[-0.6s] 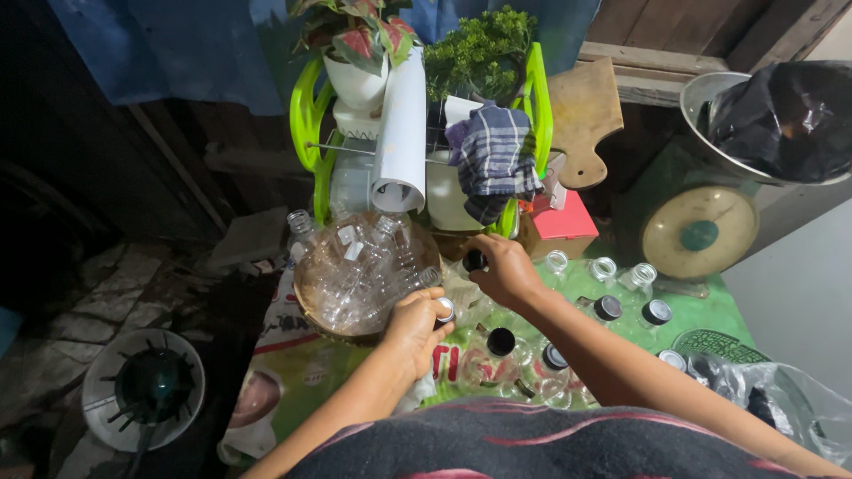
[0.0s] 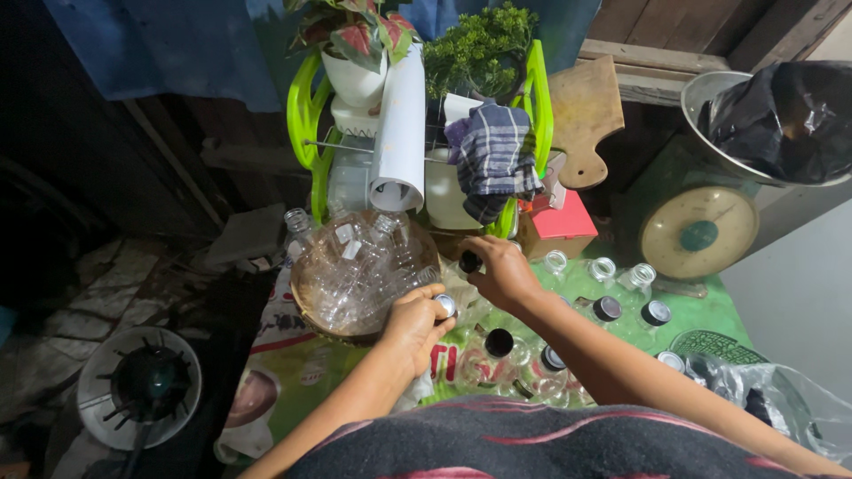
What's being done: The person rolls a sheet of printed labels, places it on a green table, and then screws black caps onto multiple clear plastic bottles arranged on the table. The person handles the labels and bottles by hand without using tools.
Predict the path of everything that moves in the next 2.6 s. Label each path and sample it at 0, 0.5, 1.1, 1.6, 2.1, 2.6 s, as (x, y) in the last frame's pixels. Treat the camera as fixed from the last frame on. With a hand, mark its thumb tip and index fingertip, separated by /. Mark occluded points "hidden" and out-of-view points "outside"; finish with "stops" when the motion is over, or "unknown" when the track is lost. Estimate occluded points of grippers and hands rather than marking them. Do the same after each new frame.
clear plastic bottle with black cap: (438, 322) (459, 308) (543, 311) (664, 285) (655, 281) (643, 283)
left hand: (445, 309)/(447, 287) (462, 298)/(471, 278) (521, 299)/(518, 285) (593, 296)/(578, 277) (641, 320)/(613, 266) (636, 316)/(608, 265)
right hand: (473, 276)/(462, 246) (470, 312)/(469, 272) (544, 308)/(550, 276) (662, 282)/(675, 255) (657, 278)/(660, 255) (646, 280)/(647, 256)

